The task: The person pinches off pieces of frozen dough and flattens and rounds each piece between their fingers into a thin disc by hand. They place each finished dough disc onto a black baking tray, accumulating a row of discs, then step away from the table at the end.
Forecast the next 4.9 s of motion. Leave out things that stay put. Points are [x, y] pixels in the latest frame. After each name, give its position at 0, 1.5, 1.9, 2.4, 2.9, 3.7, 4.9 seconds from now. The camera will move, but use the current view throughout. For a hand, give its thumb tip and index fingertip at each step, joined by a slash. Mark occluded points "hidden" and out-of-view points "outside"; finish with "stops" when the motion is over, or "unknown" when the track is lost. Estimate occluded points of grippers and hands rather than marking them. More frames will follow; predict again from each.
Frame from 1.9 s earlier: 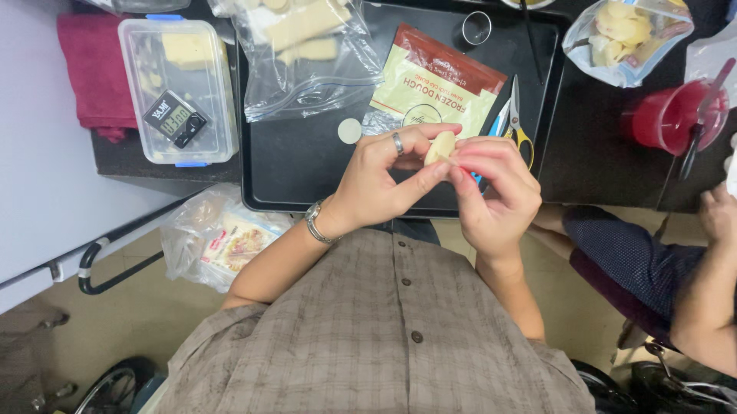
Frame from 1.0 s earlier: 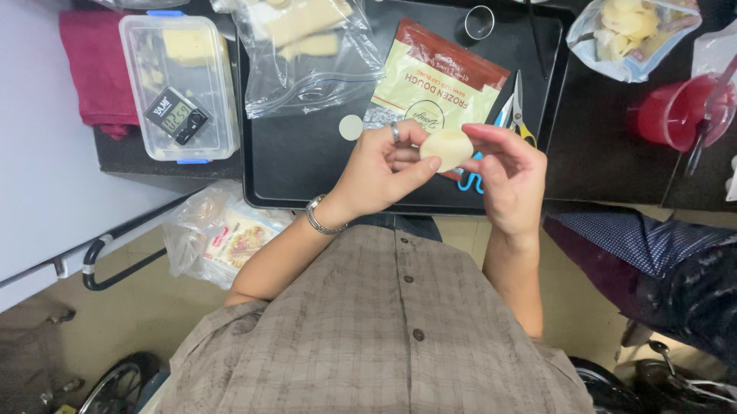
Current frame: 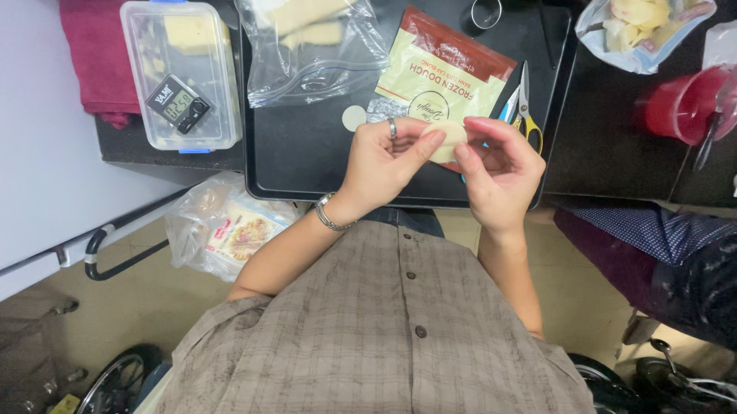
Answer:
stack of dough discs: [444, 140] [452, 150] [448, 150] [448, 151] [446, 156] [442, 154] [442, 161]
left hand: [438, 139]/[445, 131] [438, 168]/[440, 155] [438, 178]/[435, 165] [437, 182]/[438, 166] [433, 184]/[435, 168] [435, 184]/[431, 169] [436, 192]/[430, 177]
right hand: [460, 148]/[470, 125] [455, 166]/[463, 154] [454, 174]/[460, 161] [454, 176]/[463, 164] [454, 178]/[459, 166] [451, 179]/[455, 165] [443, 182]/[453, 172]

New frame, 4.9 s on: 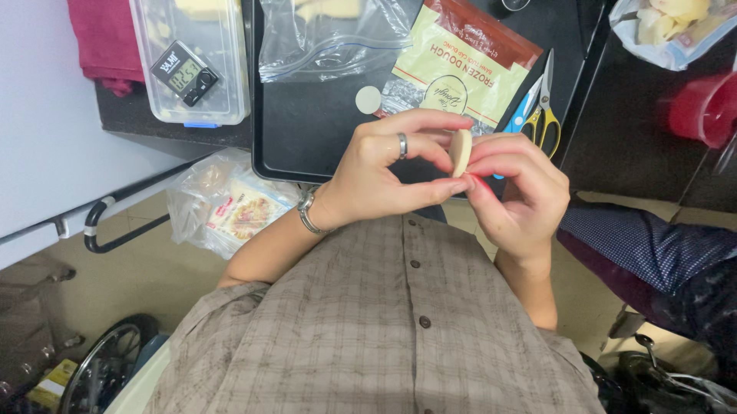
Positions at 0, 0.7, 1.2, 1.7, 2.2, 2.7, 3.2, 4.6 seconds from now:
stack of dough discs: [461, 152] [442, 148] [414, 117] [403, 118] [378, 121] [400, 115] [457, 123] [454, 146]
thin pale dough disc: hidden [468, 136] [504, 128] [447, 113] [442, 106] [439, 105] [428, 106] [428, 106]
left hand: [453, 184]/[448, 168] [431, 151]/[424, 150] [395, 118]/[393, 112] [431, 106]/[437, 108] [394, 82]/[404, 88] [399, 107]/[405, 80] [438, 142]/[452, 109] [445, 174]/[440, 162]
right hand: [459, 174]/[472, 165] [487, 139]/[494, 138] [530, 136]/[530, 133] [463, 106]/[461, 103] [448, 93]/[458, 78] [424, 120]/[435, 75] [454, 137]/[468, 131] [461, 173]/[466, 160]

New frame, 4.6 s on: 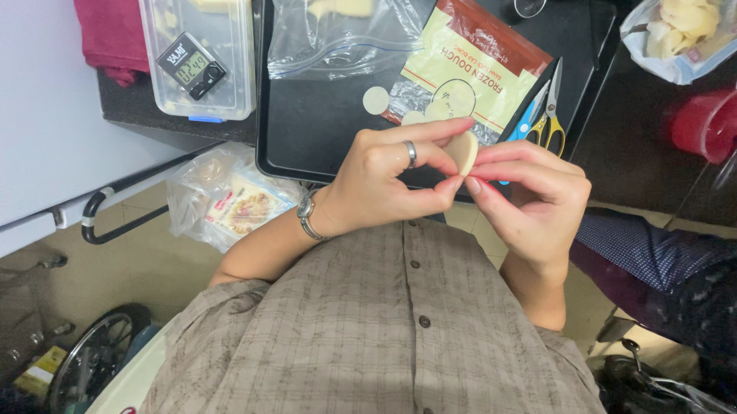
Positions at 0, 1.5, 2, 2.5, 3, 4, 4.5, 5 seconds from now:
stack of dough discs: [463, 153] [458, 158] [458, 154] [455, 158] [416, 128] [457, 149] stops
thin pale dough disc: hidden hidden hidden [464, 165] [469, 117] hidden hidden hidden
left hand: [453, 181]/[448, 168] [450, 186]/[439, 176] [450, 181]/[439, 173] [435, 180]/[432, 175] [396, 130]/[393, 138] [449, 176]/[447, 165] stops
right hand: [469, 180]/[474, 167] [464, 185]/[468, 170] [461, 175]/[468, 164] [461, 169]/[470, 163] [480, 132]/[489, 121] [469, 169]/[474, 157] [470, 172]/[474, 160] [465, 174]/[471, 164]

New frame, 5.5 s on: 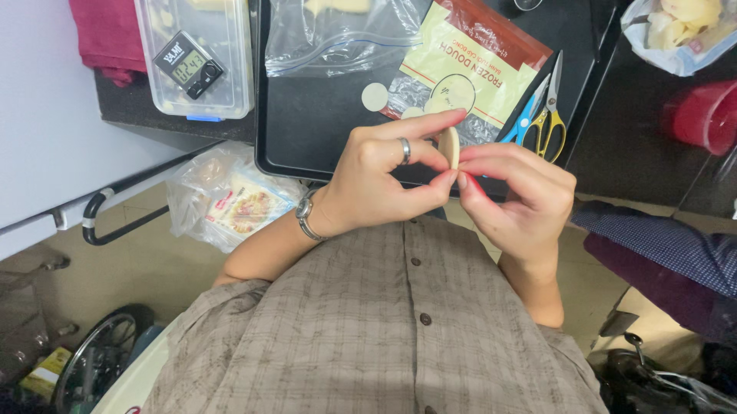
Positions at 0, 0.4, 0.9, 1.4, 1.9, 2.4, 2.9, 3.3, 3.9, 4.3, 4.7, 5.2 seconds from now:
stack of dough discs: [450, 147] [451, 148] [451, 147] [452, 149] [444, 156] [436, 131] [455, 134] [455, 134] [454, 139] [447, 135] stops
thin pale dough disc: hidden hidden hidden [461, 163] [469, 141] hidden hidden hidden hidden hidden hidden hidden
left hand: [448, 178]/[442, 168] [448, 179]/[439, 169] [447, 171]/[445, 162] [450, 181]/[441, 163] [430, 160]/[418, 164] [430, 131]/[416, 140] [443, 159]/[445, 151] [441, 162]/[442, 152] [442, 167]/[445, 157] [443, 165]/[435, 157] [441, 165]/[440, 156] [446, 161]/[437, 153]
right hand: [461, 173]/[466, 164] [462, 173]/[469, 163] [459, 167]/[467, 154] [451, 170]/[467, 146] [482, 135]/[485, 134] [449, 164]/[460, 142] [457, 158]/[463, 144] [458, 158]/[466, 152] [458, 163]/[464, 153] [456, 161]/[462, 150] [453, 173]/[464, 150] [460, 147]/[466, 145]

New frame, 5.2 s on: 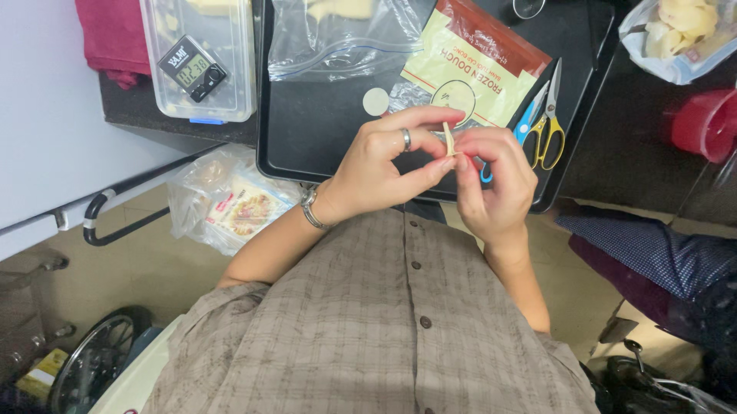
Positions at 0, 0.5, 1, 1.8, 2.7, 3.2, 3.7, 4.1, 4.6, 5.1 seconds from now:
stack of dough discs: [448, 139] [425, 142] [396, 136] [395, 137] [361, 138] [343, 131] [327, 138] [314, 144] [297, 151] [308, 162]
thin pale dough disc: [456, 153] [471, 123] [460, 116] [453, 124] [389, 136] [368, 132] [346, 128] stops
left hand: [446, 166]/[438, 157] [411, 141]/[396, 151] [401, 109]/[406, 102] [424, 115]/[433, 106] [394, 125]/[388, 125] [366, 116]/[360, 112] [348, 112]/[336, 107] [334, 114]/[324, 115] [321, 117]/[313, 116] [306, 115]/[315, 107]
right hand: [460, 151]/[466, 150] [498, 123]/[488, 119] [465, 110]/[466, 100] [451, 108]/[440, 103] [375, 119]/[376, 116] [348, 156]/[336, 113] [334, 166]/[317, 113] [332, 168]/[311, 113] [334, 167]/[314, 115] [335, 169]/[316, 102]

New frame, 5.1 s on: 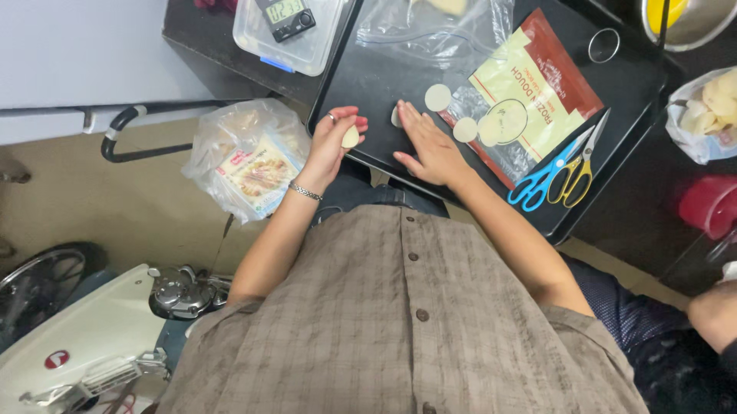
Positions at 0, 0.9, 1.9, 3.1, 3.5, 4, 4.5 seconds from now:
stack of dough discs: [350, 137] [418, 110] [471, 146] [468, 160] [467, 162] [467, 166] [465, 171]
thin pale dough disc: [397, 116] hidden [412, 106] stops
left hand: [365, 90]/[372, 85] [409, 109]/[408, 78] [462, 176]/[466, 163] [459, 184]/[451, 180] [459, 187]/[453, 182] [462, 193]/[454, 185] [456, 195]/[448, 191]
right hand: [375, 150]/[379, 80] [426, 114]/[427, 105] [480, 171]/[485, 158] [483, 183]/[483, 168] [481, 189]/[483, 172] [480, 191]/[480, 176] [479, 196]/[478, 182]

